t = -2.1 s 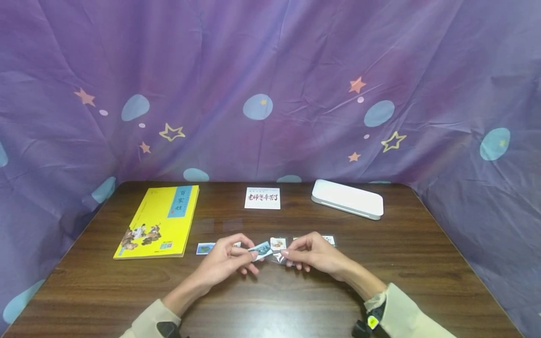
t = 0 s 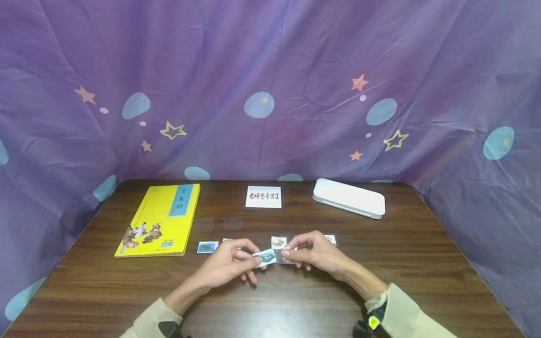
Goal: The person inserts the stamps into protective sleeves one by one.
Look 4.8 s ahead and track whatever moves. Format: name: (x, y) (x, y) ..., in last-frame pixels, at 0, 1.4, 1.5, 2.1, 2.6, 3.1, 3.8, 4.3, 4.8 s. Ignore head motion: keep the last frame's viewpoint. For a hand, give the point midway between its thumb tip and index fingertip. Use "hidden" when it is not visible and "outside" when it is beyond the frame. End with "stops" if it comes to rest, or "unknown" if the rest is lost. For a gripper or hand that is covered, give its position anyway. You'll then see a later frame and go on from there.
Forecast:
left hand: (270, 257) (272, 258) (272, 258) (273, 257) (273, 258) (273, 259) (273, 261) (274, 266) (275, 267)

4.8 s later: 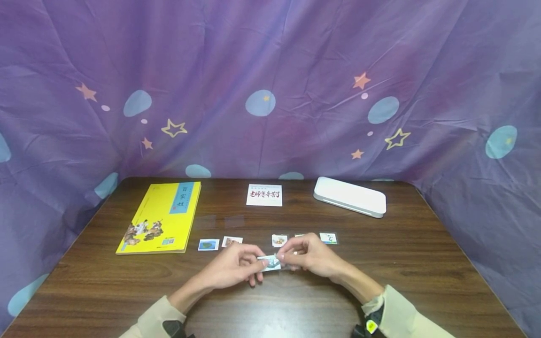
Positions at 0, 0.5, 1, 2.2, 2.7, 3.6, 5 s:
teal landscape stamp: (270, 263) (270, 257) (271, 256) (267, 251) (268, 247) stops
clear plastic sleeve: (283, 261) (280, 257) (279, 256) (273, 251) stops
left hand: (276, 265) (273, 262) (273, 261) (270, 256) (270, 251) stops
right hand: (287, 255) (287, 251) (287, 248) (289, 248) (289, 246) (289, 248) (283, 242)

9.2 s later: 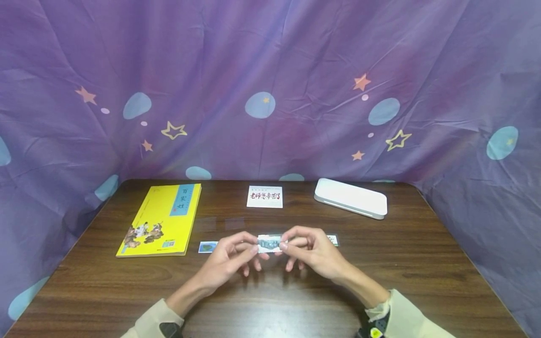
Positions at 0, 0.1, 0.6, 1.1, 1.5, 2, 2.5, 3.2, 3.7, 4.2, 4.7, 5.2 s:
teal landscape stamp: (269, 243) (269, 243) (270, 245) (269, 250) (255, 240) (258, 241) stops
clear plastic sleeve: (270, 243) (270, 243) (271, 245) (270, 250) (256, 240) stops
clear plastic sleeve: (235, 223) (235, 223) (235, 223) (235, 223) (235, 223) (235, 223) (235, 223) (235, 223) (235, 223) (235, 223) (235, 217) (249, 219)
left hand: (268, 247) (268, 247) (268, 249) (269, 249) (254, 239) (242, 241) (242, 241) (242, 241) (241, 236) (241, 236) (242, 236) (249, 237)
right hand: (289, 244) (289, 244) (289, 245) (281, 240) (267, 235) (267, 236) (267, 237) (267, 236) (251, 221) (245, 221) (246, 218) (260, 218)

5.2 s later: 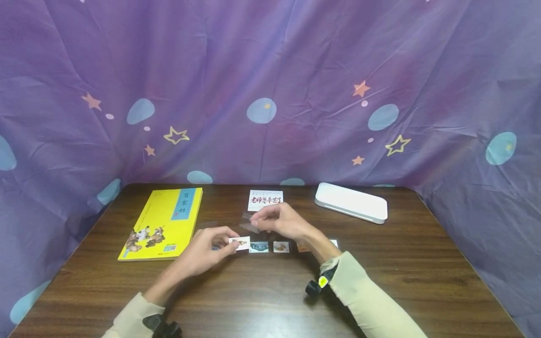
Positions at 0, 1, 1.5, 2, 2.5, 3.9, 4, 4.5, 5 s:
white stamp with brown figure: (239, 243) (270, 253) (269, 256) (271, 260) stops
clear plastic sleeve: (250, 223) (294, 259) stops
left hand: (249, 241) (277, 251) (276, 254) (277, 258) (278, 259) (279, 260) stops
right hand: (261, 222) (303, 255) (303, 259) (302, 258) (301, 259) (299, 258) stops

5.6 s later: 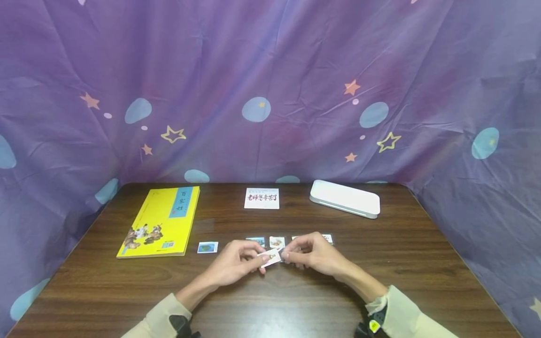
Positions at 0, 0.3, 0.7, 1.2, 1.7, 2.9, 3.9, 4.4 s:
clear plastic sleeve: (288, 255) (289, 256) (288, 256) (288, 257) (287, 258) (279, 253) (275, 255) (275, 255)

